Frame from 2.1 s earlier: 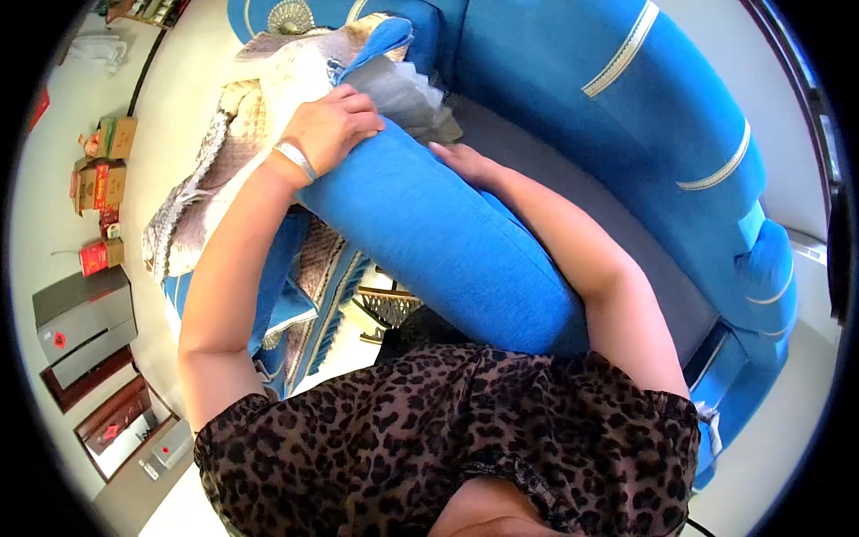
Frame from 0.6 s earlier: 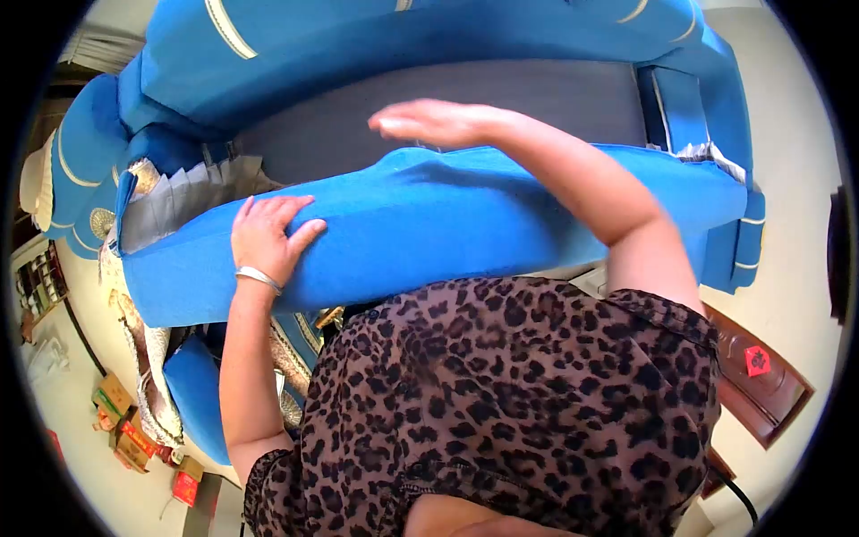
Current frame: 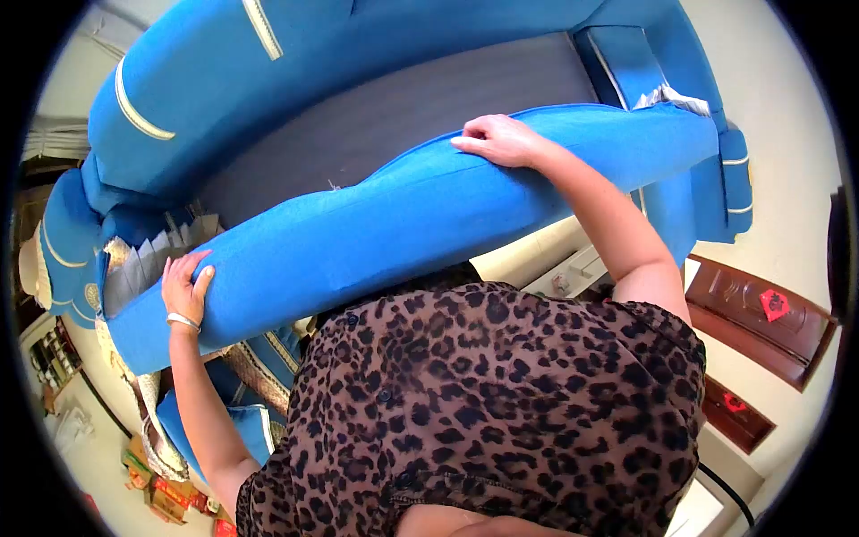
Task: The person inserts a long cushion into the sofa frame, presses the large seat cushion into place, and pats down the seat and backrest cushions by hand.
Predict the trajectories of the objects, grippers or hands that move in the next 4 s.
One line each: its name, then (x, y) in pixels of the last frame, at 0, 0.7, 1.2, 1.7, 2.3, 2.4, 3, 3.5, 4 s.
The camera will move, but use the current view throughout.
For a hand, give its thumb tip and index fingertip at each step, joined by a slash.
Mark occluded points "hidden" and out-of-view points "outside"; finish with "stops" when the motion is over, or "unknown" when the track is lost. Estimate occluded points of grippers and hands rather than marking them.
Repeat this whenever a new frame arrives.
long blue sofa seat cushion: (396, 226) (382, 230) (418, 211) (479, 177) (524, 174) (525, 175) (432, 211) (398, 197) (403, 205)
left hand: (212, 267)/(206, 255) (220, 273)/(209, 254) (384, 217)/(371, 174) (412, 179)/(404, 166) (536, 148)/(521, 131) (536, 148)/(520, 133) (395, 170)/(375, 169) (362, 183)/(336, 130) (368, 191)/(356, 179)
right hand: (451, 143)/(465, 141) (426, 160)/(437, 152) (421, 154)/(441, 150) (510, 126)/(519, 131) (495, 131)/(501, 128) (483, 137)/(482, 136) (428, 145)/(433, 147) (381, 124)/(383, 132) (419, 183)/(414, 165)

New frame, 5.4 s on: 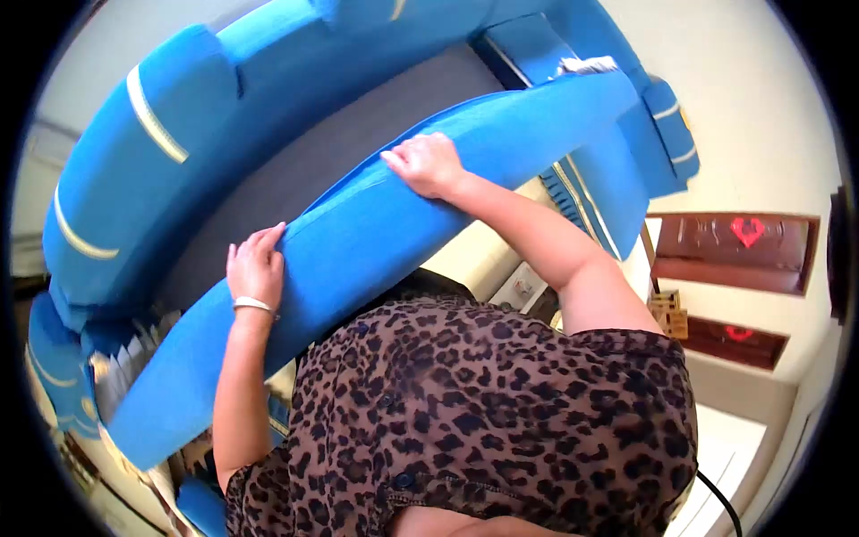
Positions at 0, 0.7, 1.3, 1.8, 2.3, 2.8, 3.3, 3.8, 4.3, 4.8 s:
long blue sofa seat cushion: (369, 231) (462, 174) (501, 161) (512, 140) (528, 137) (525, 136) (518, 135) (552, 126) (566, 125) (561, 129)
left hand: (280, 245)/(282, 228) (425, 168)/(409, 165) (427, 170)/(414, 163) (436, 168)/(427, 152) (506, 133)/(501, 111) (506, 134)/(501, 113) (510, 132)/(505, 110) (555, 128)/(547, 102) (562, 120)/(548, 98) (562, 125)/(548, 101)
right hand: (387, 156)/(400, 162) (513, 102)/(518, 100) (518, 120)/(518, 122) (522, 90)/(523, 83) (503, 93)/(496, 81) (540, 94)/(535, 101) (525, 92)/(524, 95) (520, 89)/(515, 88) (568, 92)/(563, 96) (566, 98)/(559, 100)

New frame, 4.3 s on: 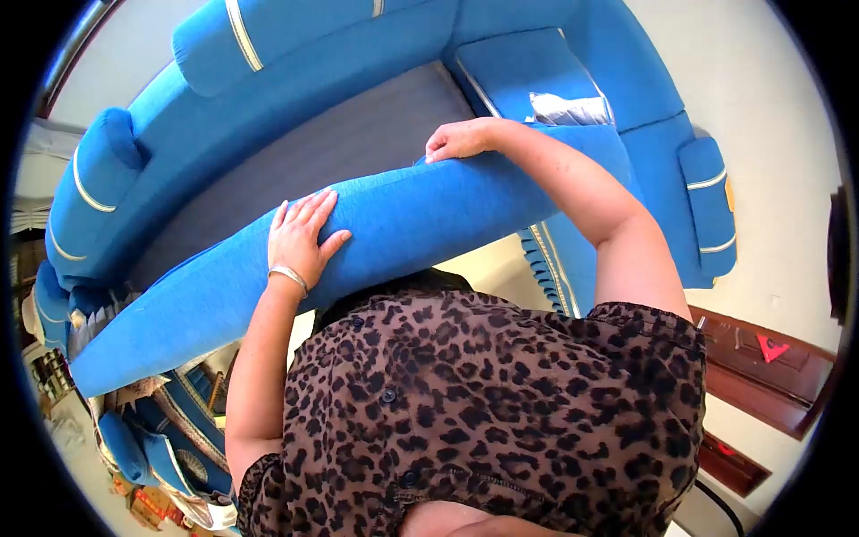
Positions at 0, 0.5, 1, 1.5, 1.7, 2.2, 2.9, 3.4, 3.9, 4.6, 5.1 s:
long blue sofa seat cushion: (383, 231) (380, 234) (388, 210) (230, 287) (200, 302) (177, 327) (146, 337) (159, 312) (250, 223) (319, 213) (307, 204)
left hand: (346, 232)/(331, 192) (346, 239)/(331, 198) (352, 229)/(338, 185) (348, 219)/(318, 196) (305, 224)/(281, 209) (137, 302)/(136, 303) (106, 319)/(106, 327) (101, 306)/(97, 301) (144, 287)/(137, 274) (154, 225)/(153, 219) (139, 188)/(138, 185)
right hand: (423, 164)/(431, 168) (430, 172)/(438, 170) (421, 136)/(429, 135) (361, 266)/(313, 184) (361, 260)/(314, 185) (366, 260)/(317, 185) (293, 308)/(231, 230) (214, 315)/(163, 269) (207, 306)/(161, 256) (450, 223)/(467, 220) (358, 276)/(354, 274)

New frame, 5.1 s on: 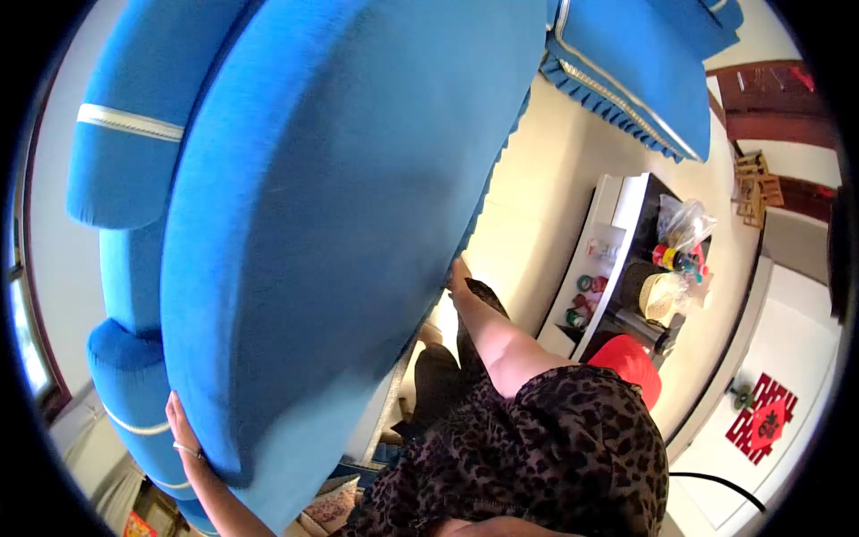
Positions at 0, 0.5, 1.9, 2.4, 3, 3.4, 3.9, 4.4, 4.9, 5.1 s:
long blue sofa seat cushion: (342, 235) (321, 227) (378, 221) (388, 229) (353, 223) (319, 234) (313, 279) (315, 283) (310, 285) (312, 292)
left hand: (172, 393)/(171, 388) (170, 398)/(156, 390) (224, 353)/(223, 363) (241, 329)/(239, 340) (230, 293)/(228, 306) (221, 281)/(219, 296) (258, 308)/(234, 307) (238, 307)/(222, 309) (228, 322)/(224, 327) (232, 325)/(228, 330)
right hand: (454, 255)/(446, 256) (451, 251)/(426, 252) (503, 267)/(480, 266) (512, 272)/(487, 271) (480, 261)/(456, 264) (456, 256)/(428, 263) (437, 267)/(422, 278) (459, 260)/(446, 271) (462, 208)/(468, 203) (303, 213)/(294, 200)

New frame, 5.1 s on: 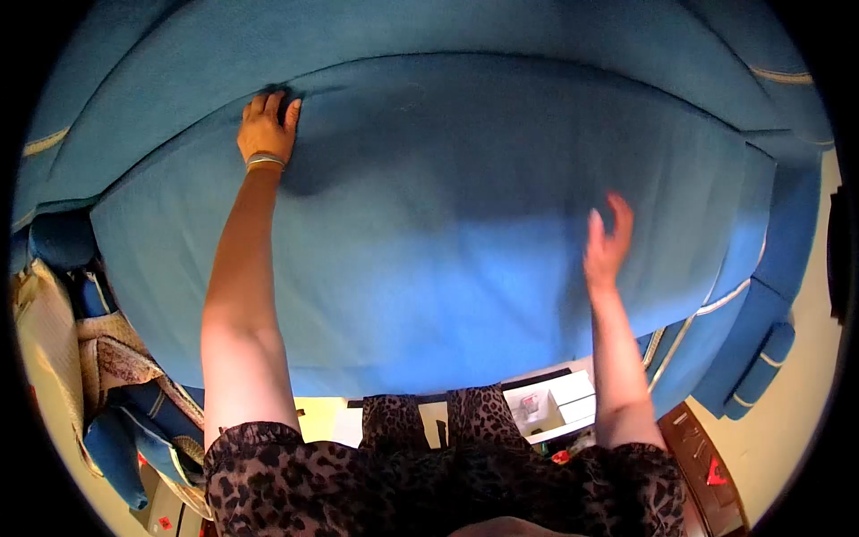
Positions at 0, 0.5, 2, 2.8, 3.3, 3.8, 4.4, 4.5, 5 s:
long blue sofa seat cushion: (440, 226) (414, 234) (412, 219) (431, 222) (464, 215) (475, 212) (483, 204) (486, 205) (480, 209)
left hand: (297, 100)/(278, 93) (301, 114)/(277, 109) (324, 82)/(299, 84) (282, 91)/(251, 94) (396, 93)/(390, 76) (432, 80)/(424, 65) (434, 65)/(437, 60) (433, 66)/(438, 61) (446, 76)/(444, 65)
right hand: (595, 214)/(608, 196) (487, 92)/(513, 75) (372, 95)/(376, 82) (553, 71)/(572, 69) (582, 85)/(580, 79) (563, 96)/(562, 77) (558, 70)/(564, 72) (558, 68)/(564, 70) (545, 72)/(559, 71)

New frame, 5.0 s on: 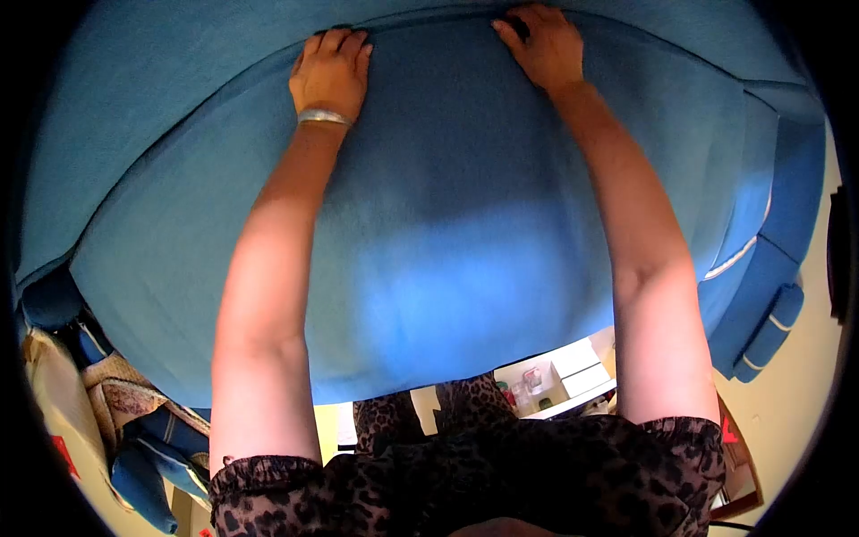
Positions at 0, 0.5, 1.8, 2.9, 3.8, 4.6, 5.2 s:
long blue sofa seat cushion: (432, 204) (439, 221) (410, 218) (398, 218) (390, 221) (447, 212) (456, 207)
left hand: (366, 45)/(362, 32) (367, 55)/(333, 37) (374, 80)/(338, 52) (387, 98)/(354, 62) (387, 96)/(354, 57) (416, 61)/(382, 53) (410, 62)/(372, 58)
right hand: (499, 17)/(520, 14) (488, 29)/(512, 6) (455, 35)/(455, 17) (441, 40)/(431, 27) (411, 45)/(404, 40) (505, 35)/(518, 31) (523, 23)/(525, 19)

